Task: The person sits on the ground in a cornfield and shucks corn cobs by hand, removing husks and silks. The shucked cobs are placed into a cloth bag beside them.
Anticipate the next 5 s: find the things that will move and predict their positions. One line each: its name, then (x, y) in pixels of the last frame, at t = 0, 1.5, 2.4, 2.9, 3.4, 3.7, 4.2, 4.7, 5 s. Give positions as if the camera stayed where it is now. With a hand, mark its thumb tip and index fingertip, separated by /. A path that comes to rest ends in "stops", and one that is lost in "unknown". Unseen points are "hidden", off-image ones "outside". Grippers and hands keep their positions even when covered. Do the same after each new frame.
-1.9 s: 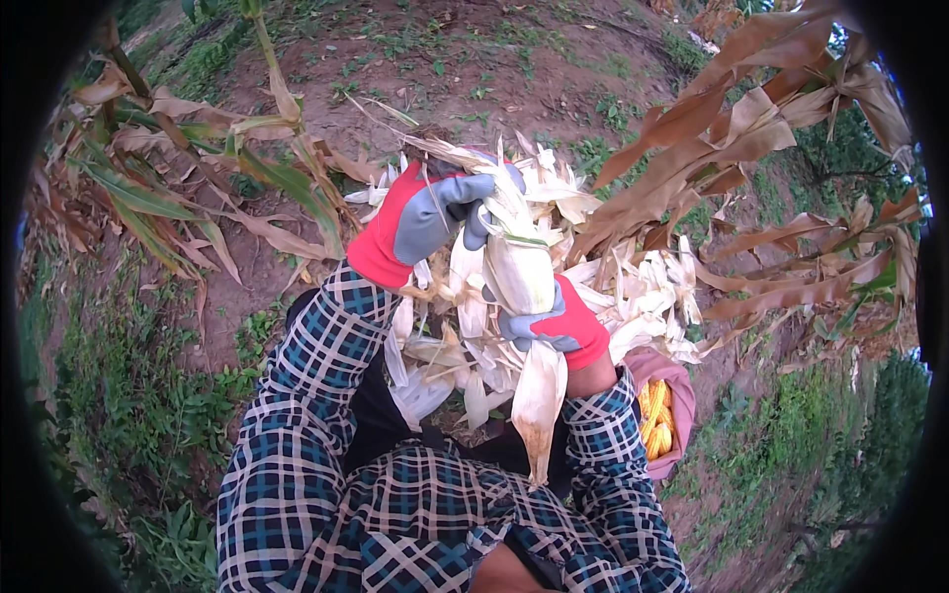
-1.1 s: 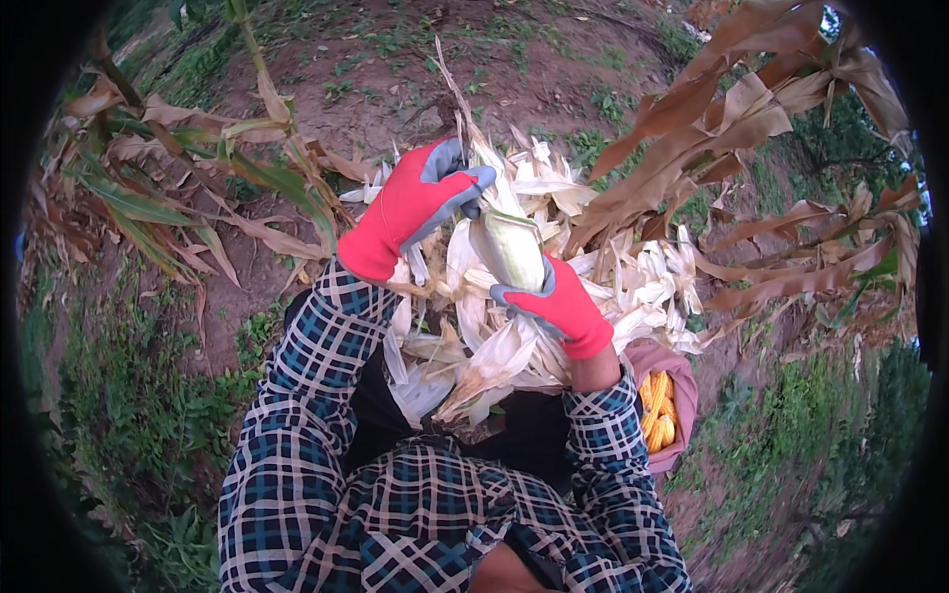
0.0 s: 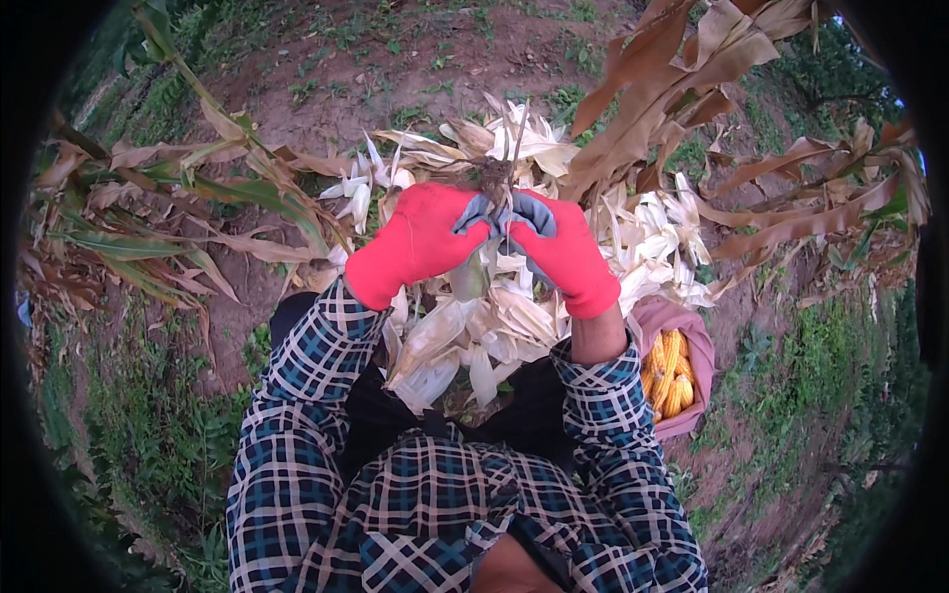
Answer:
short ear of corn: (477, 252) (484, 318) (585, 171) (560, 174) (491, 137) (421, 125) (526, 172) (462, 159) (461, 182)
left hand: (488, 232)/(481, 222) (481, 275)/(476, 290) (382, 126)/(410, 138) (553, 196)/(529, 134) (494, 118)/(506, 119) (424, 90)/(427, 98) (545, 189)/(508, 151) (480, 144)/(460, 122) (479, 150)/(474, 144)
right hand: (509, 222)/(498, 212) (506, 262)/(494, 268) (650, 165)/(647, 151) (611, 153)/(593, 138) (510, 205)/(517, 182) (556, 175)/(530, 191) (580, 166)/(556, 123) (467, 234)/(463, 212) (450, 259)/(448, 244)

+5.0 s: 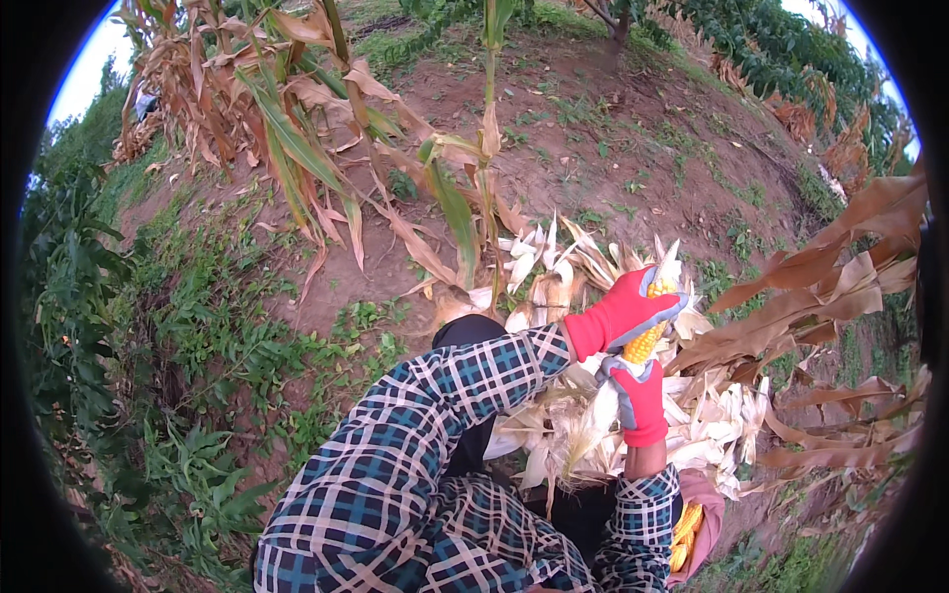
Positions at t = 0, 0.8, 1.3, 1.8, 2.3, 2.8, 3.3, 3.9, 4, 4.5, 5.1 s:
short ear of corn: (651, 314) (563, 226) (648, 320) (643, 357) (749, 493) (608, 534) (631, 533) hidden hidden hidden hidden
long ear of corn: hidden hidden hidden hidden hidden hidden hidden (555, 459) (555, 459) (555, 459) (521, 427)
left hand: (680, 300)/(673, 291) (550, 175)/(580, 192) (646, 255)/(669, 270) (658, 284)/(679, 316) (638, 274)/(643, 269) (636, 296)/(643, 297) (643, 313)/(642, 310) (628, 344)/(631, 329) (618, 354)/(622, 333) (537, 423)/(556, 406) (516, 409)/(497, 407)
right hand: (609, 365)/(610, 353) (630, 375)/(668, 333) (628, 350)/(663, 316) (669, 369)/(622, 364) (739, 513)/(739, 476) (606, 536)/(595, 528) (630, 527)/(630, 528) (785, 479)/(778, 453) (789, 429)/(775, 407) (754, 397)/(749, 405) (716, 391)/(723, 395)

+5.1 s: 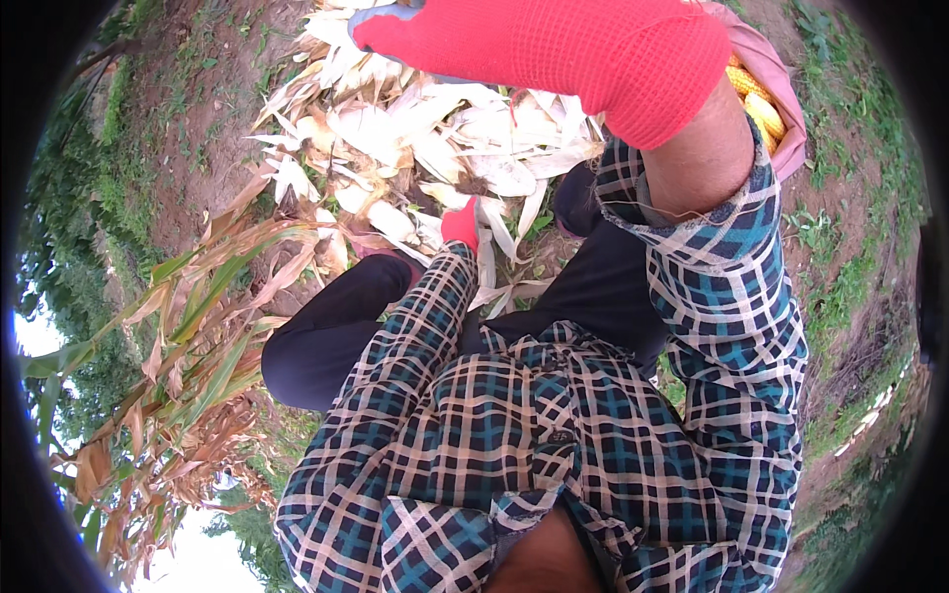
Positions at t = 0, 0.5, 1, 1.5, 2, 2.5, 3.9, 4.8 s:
long ear of corn: (486, 219) (490, 225) (369, 248) (153, 461) hidden hidden (95, 494) (103, 407)
left hand: (475, 199)/(471, 215) (479, 201)/(481, 211) (420, 246)/(428, 199) (280, 214)/(331, 156) (300, 276)/(378, 203) (242, 284)/(255, 175) (284, 249)/(203, 199) (281, 183)/(182, 168)
right hand: (357, 28)/outside (334, 42)/(378, 3) (293, 99)/(309, 56) (242, 145)/(274, 140) outside/(181, 34) (114, 172)/(144, 157) (163, 103)/(207, 102) (255, 21)/(208, 70)

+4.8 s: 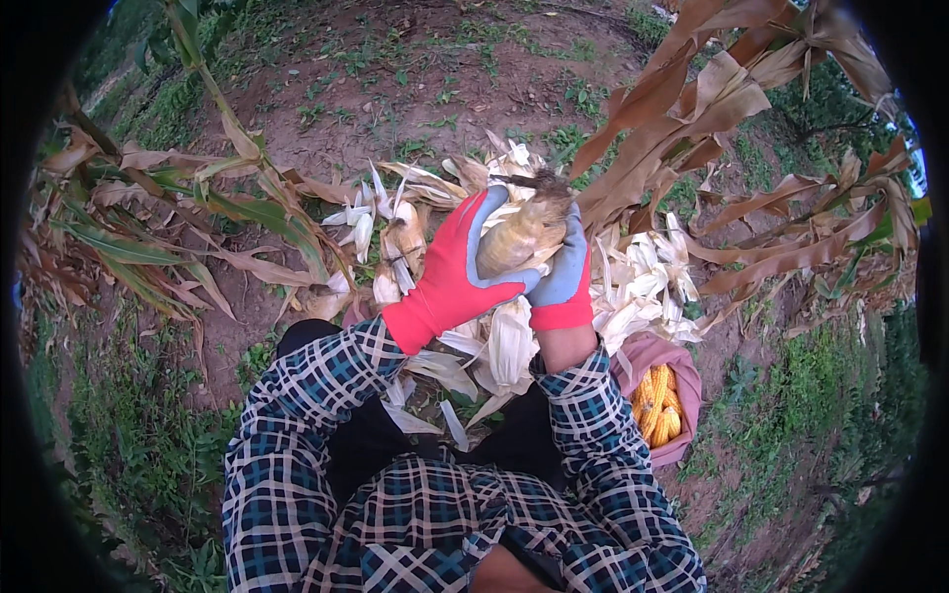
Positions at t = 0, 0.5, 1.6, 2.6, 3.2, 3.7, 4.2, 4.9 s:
long ear of corn: (522, 237) (371, 185) (457, 212) (450, 221) (458, 252) (511, 255) (502, 247) (665, 249)
left hand: (520, 271)/(495, 199) (335, 128)/(352, 129) (431, 150)/(438, 148) (402, 141)/(408, 174) (413, 171)/(437, 200) (467, 206)/(511, 220) (475, 205)/(512, 218) (450, 213)/(477, 215)
right hand: (573, 213)/(545, 196) (557, 231)/(535, 265) (451, 281)/(479, 233) (469, 299)/(485, 241) (502, 319)/(503, 256) (492, 280)/(488, 242) (513, 217)/(516, 184) (719, 239)/(700, 222)

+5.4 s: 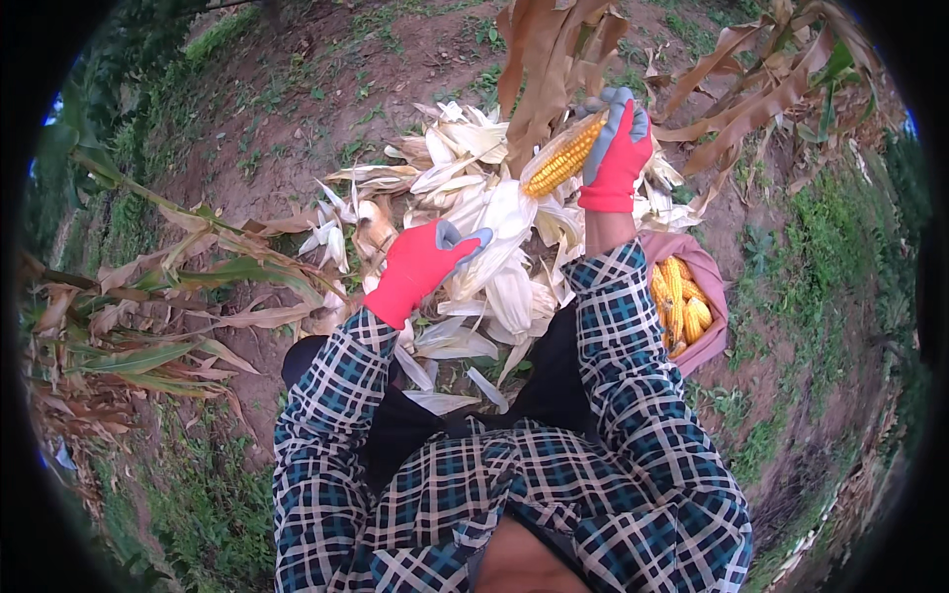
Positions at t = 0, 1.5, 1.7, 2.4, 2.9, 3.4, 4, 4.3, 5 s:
long ear of corn: (565, 157) (466, 150) (464, 156) (496, 172) (439, 136) (465, 163) (415, 135) (461, 175) (469, 271)
left hand: (474, 249)/(447, 232) (475, 246)/(494, 249) (475, 252)/(491, 253) (491, 268)/(491, 268) (458, 236)/(446, 252) (474, 268)/(473, 271) (456, 242)/(472, 239) (395, 214)/(393, 191) (424, 268)/(417, 201)
right hand: (623, 94)/(610, 99) (501, 121)/(496, 97) (502, 129)/(497, 133) (560, 115)/(534, 108) (567, 108)/(521, 106) (503, 134)/(489, 142) (510, 129)/(475, 144) (605, 105)/(552, 101) (463, 298)/(469, 244)

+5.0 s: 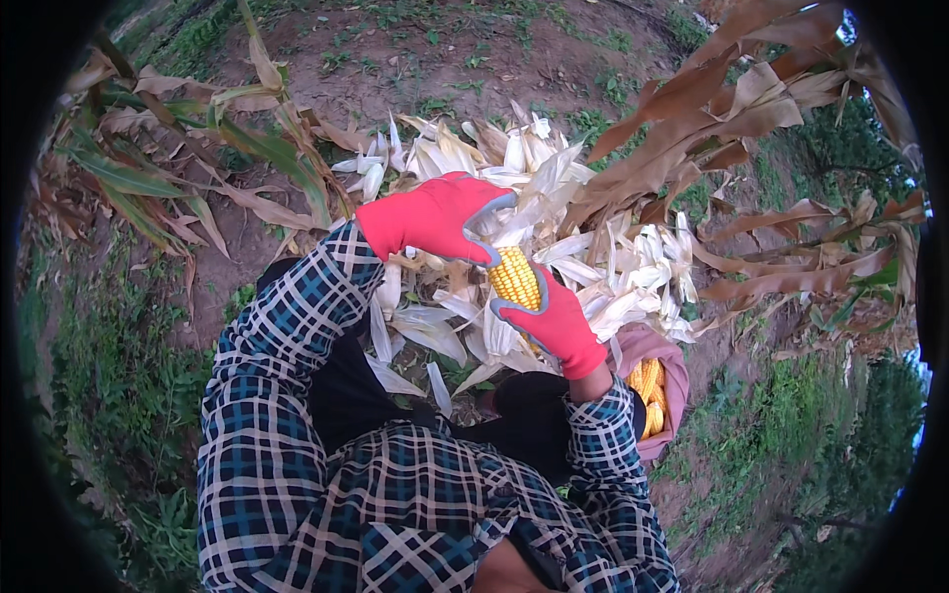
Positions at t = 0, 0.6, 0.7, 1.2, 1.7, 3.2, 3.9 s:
long ear of corn: (516, 285) (505, 262) (512, 262) (479, 273) (564, 256) (485, 231) (474, 242)
left hand: (478, 259)/(506, 195) (504, 152)/(537, 171) (516, 168)/(537, 179) (441, 94)/(443, 140) (400, 62)/(421, 83) (441, 92)/(470, 116) (402, 72)/(445, 82)
right hand: (499, 307)/(525, 260) (496, 299)/(528, 234) (502, 296)/(534, 233) (479, 306)/(472, 263) (590, 236)/(533, 228) (457, 265)/(503, 221) (485, 225)/(455, 229)

